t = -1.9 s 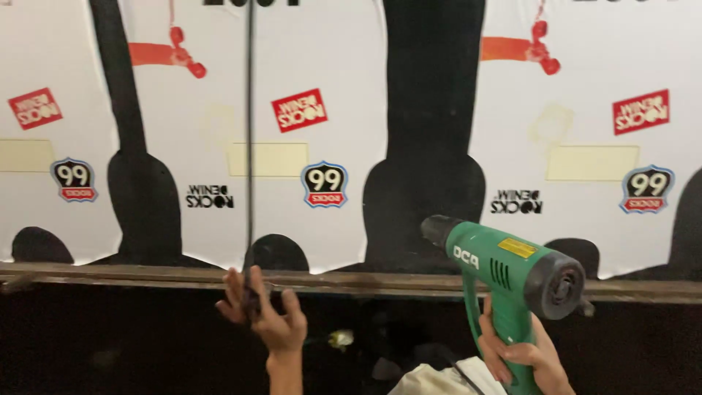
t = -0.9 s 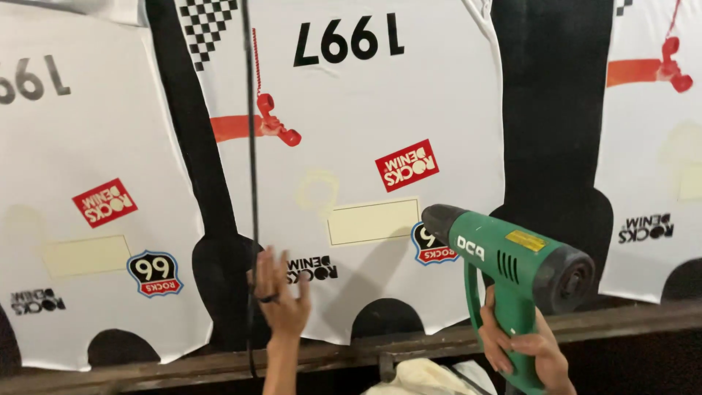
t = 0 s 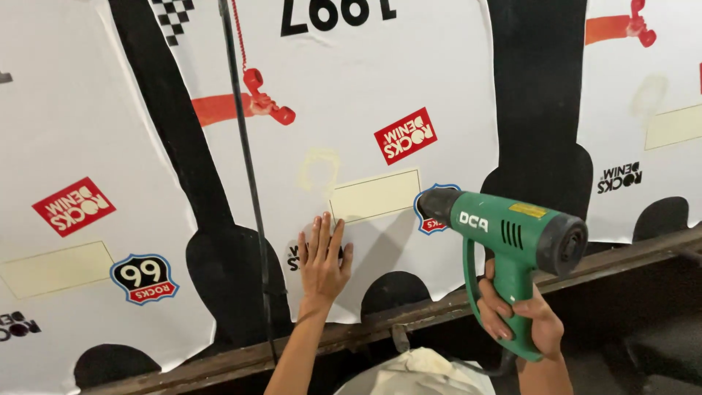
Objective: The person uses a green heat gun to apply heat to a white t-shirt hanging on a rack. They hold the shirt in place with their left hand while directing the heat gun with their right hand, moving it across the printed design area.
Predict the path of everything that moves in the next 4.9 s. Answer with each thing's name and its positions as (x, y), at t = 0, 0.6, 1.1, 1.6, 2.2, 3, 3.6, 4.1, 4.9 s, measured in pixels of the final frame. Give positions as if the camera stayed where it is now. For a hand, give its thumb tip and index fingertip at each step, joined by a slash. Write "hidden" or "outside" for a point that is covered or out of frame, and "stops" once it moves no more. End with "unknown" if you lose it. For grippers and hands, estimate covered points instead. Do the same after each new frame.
green heat gun: (509, 239) (522, 224) (502, 241) (506, 255) (510, 270) (535, 266) (549, 263) (550, 249) (545, 225)
right hand: (515, 301)/(487, 276) (529, 285)/(501, 260) (514, 304)/(485, 282) (519, 318)/(491, 295) (524, 332)/(496, 309) (544, 325)/(514, 299) (555, 321)/(527, 295) (556, 310)/(526, 286) (549, 286)/(521, 261)

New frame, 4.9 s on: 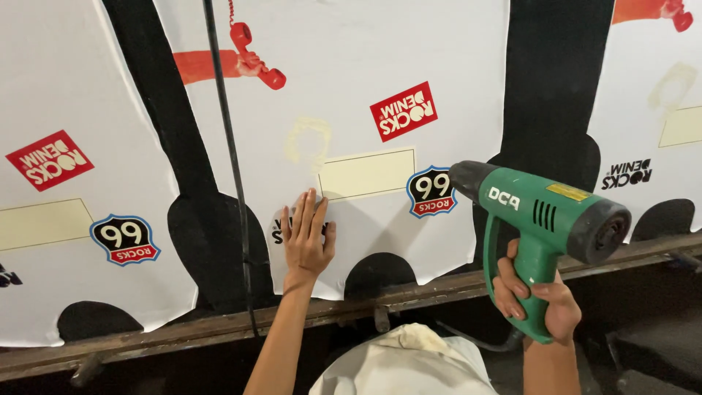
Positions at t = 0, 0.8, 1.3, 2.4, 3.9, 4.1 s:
green heat gun: (540, 219) (542, 229) (542, 256) (500, 236) (511, 268) (489, 271)
right hand: (535, 283)/(509, 255) (540, 292)/(514, 264) (543, 317)/(516, 287) (508, 300)/(477, 274) (514, 333)/(487, 304) (491, 336)/(466, 306)

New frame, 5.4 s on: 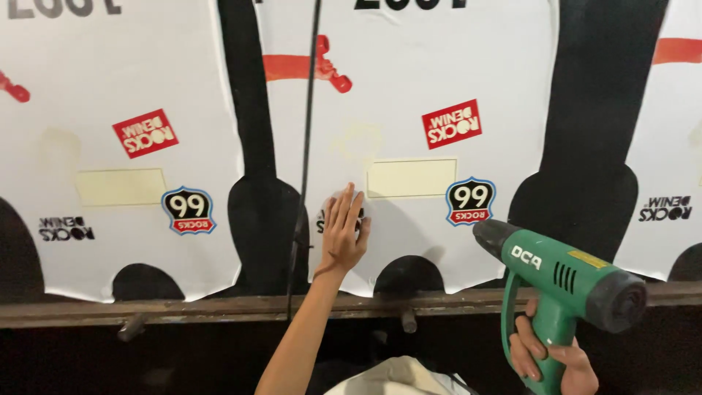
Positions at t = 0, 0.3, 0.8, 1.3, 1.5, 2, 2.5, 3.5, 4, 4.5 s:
green heat gun: (557, 280) (547, 277) (541, 281) (457, 246) (437, 220) (423, 188) (411, 194) (398, 222) (397, 223) (402, 196)
black power cable: (306, 159) (345, 144) (317, 163) (196, 147) (206, 129) (195, 114) stops
left hand: (367, 216)/(363, 194) (357, 221)/(337, 198) (322, 263)/(295, 240) (224, 246)/(196, 231) (228, 220)/(204, 205) (279, 179)/(271, 157) (278, 181)/(269, 159) stops
right hand: (559, 339)/(531, 307) (549, 342)/(523, 309) (539, 344)/(514, 313) (454, 304)/(434, 281) (432, 278)/(415, 256) (410, 243)/(400, 223) (396, 246)/(388, 228) (384, 276)/(376, 255) (383, 276)/(375, 256) (387, 252)/(379, 231)

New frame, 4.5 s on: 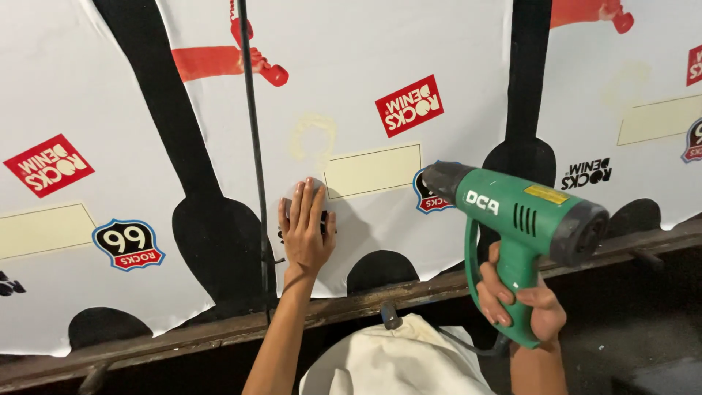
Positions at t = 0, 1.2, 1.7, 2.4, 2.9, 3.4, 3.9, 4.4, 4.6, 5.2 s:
green heat gun: (519, 222) (569, 213) (565, 231) (554, 252) (538, 262) (520, 264) (510, 252) (522, 217) (538, 207) (561, 230)
right hand: (518, 292)/(493, 264) (563, 280)/(538, 250) (562, 299)/(535, 271) (555, 317)/(527, 289) (541, 324)/(515, 297) (521, 330)/(497, 303) (514, 318)/(487, 292) (519, 285)/(496, 256) (530, 274)/(509, 246) (555, 295)/(531, 268)

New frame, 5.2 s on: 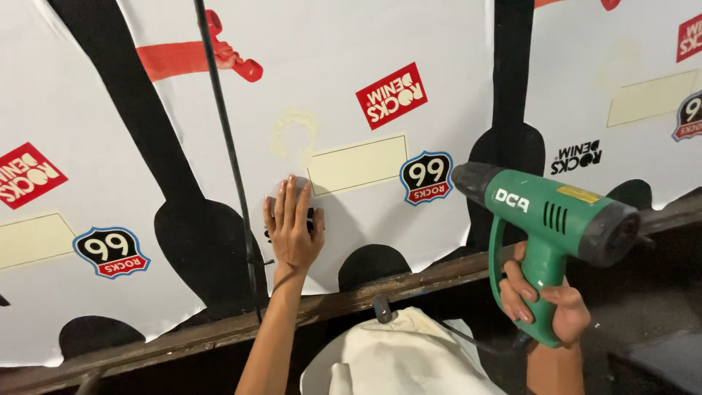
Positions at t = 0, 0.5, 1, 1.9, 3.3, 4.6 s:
green heat gun: (547, 221) (535, 246) (499, 244) (543, 203) (534, 212) (503, 234)
black power cable: (234, 162) (234, 162) (234, 162) (234, 162) (234, 162) (268, 140)
left hand: (317, 207)/(307, 185) (317, 206)/(308, 185) (317, 208)/(307, 185) (317, 208)/(307, 186) (315, 209)/(305, 187) (313, 246)/(289, 221)
right hand: (543, 287)/(518, 261) (537, 309)/(511, 282) (502, 312)/(477, 285) (536, 273)/(513, 245) (532, 280)/(509, 253) (503, 304)/(478, 272)

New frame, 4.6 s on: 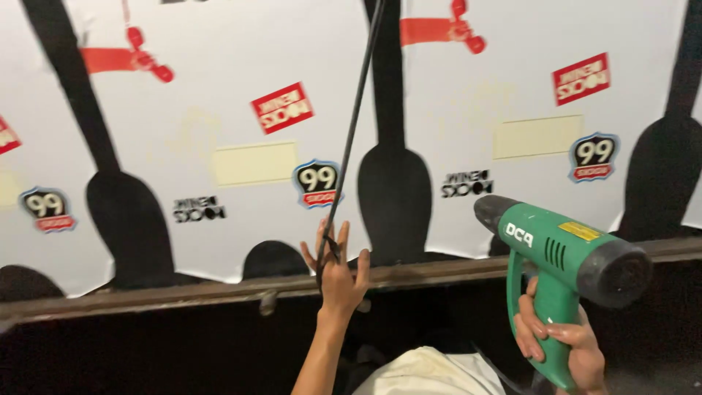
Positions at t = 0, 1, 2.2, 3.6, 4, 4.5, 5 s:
green heat gun: (554, 258) (457, 209) (410, 226) (413, 213) (437, 203) (456, 204) (464, 218)
black power cable: (348, 148) (284, 134) (257, 122) (257, 131) stops
left hand: (365, 250)/(348, 223) (305, 212)/(281, 190) (284, 204)/(285, 191) (291, 204)/(285, 183) stops
right hand: (550, 325)/(525, 293) (459, 265)/(441, 246) (398, 281)/(389, 263) (402, 271)/(393, 249) (424, 263)/(415, 239) (442, 263)/(432, 242) (451, 278)/(438, 254)

